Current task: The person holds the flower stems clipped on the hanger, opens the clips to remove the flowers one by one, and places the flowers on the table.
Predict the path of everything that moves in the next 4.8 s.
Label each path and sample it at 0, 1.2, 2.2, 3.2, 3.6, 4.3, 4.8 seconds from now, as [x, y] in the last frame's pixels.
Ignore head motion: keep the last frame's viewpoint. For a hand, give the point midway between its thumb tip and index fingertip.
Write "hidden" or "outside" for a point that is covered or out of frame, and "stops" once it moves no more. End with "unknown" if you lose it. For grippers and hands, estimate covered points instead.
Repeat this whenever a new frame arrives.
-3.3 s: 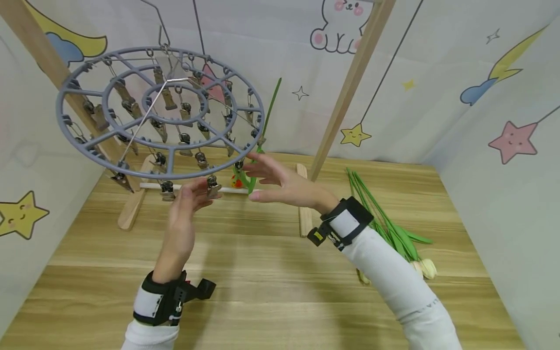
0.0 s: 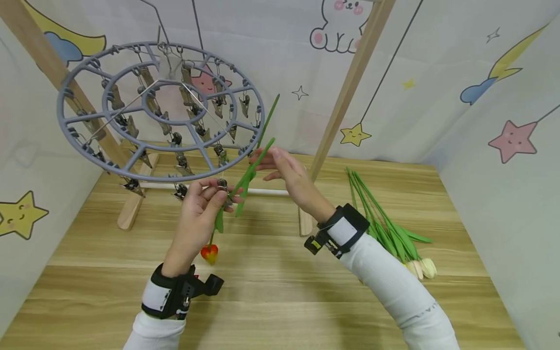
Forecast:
red-orange tulip: [230, 197] [229, 194] [232, 195] [231, 194] [230, 197] [259, 185] [294, 174]
right hand: [260, 152] [268, 154] [250, 168] [240, 173] [239, 176] [269, 153] [305, 139]

